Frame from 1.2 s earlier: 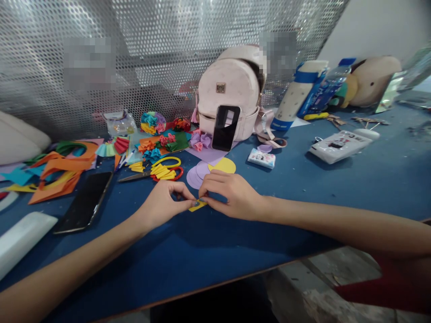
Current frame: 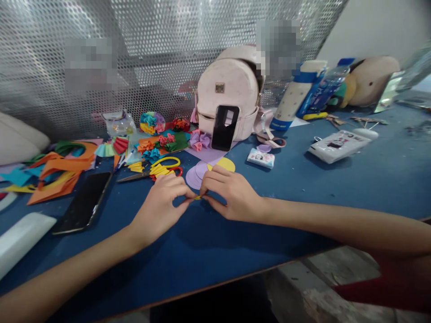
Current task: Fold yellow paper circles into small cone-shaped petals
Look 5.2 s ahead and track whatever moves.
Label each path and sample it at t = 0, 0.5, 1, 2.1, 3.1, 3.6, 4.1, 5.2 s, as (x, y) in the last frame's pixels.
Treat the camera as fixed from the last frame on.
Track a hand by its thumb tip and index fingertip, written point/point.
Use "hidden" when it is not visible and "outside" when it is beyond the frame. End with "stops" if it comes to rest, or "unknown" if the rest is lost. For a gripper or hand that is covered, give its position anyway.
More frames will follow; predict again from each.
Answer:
folded yellow paper petal: (197, 197) (198, 193) (198, 194) (198, 200) (196, 199) (194, 200) (199, 211) (169, 184)
left hand: (192, 197)/(194, 202) (192, 194)/(193, 197) (195, 194)/(191, 198) (193, 199)/(196, 204) (194, 199)/(199, 199) (192, 201)/(198, 200) (198, 207)/(204, 211) (169, 174)/(176, 174)
right hand: (207, 194)/(204, 197) (207, 188)/(206, 190) (205, 191)/(205, 192) (201, 195)/(198, 199) (203, 196)/(201, 196) (203, 196)/(202, 198) (206, 191)/(202, 194) (217, 177)/(218, 171)

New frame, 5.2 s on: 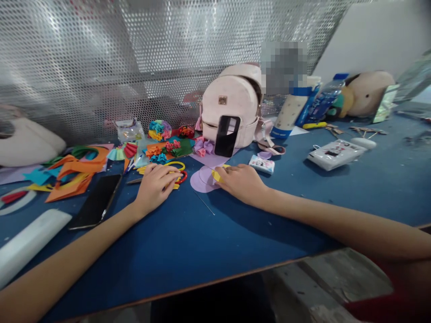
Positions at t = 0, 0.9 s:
flat yellow paper circle: (220, 173) (209, 201)
left hand: (175, 177)/(182, 177) (199, 204)/(208, 189)
right hand: (220, 180)/(221, 175) (207, 203)/(201, 186)

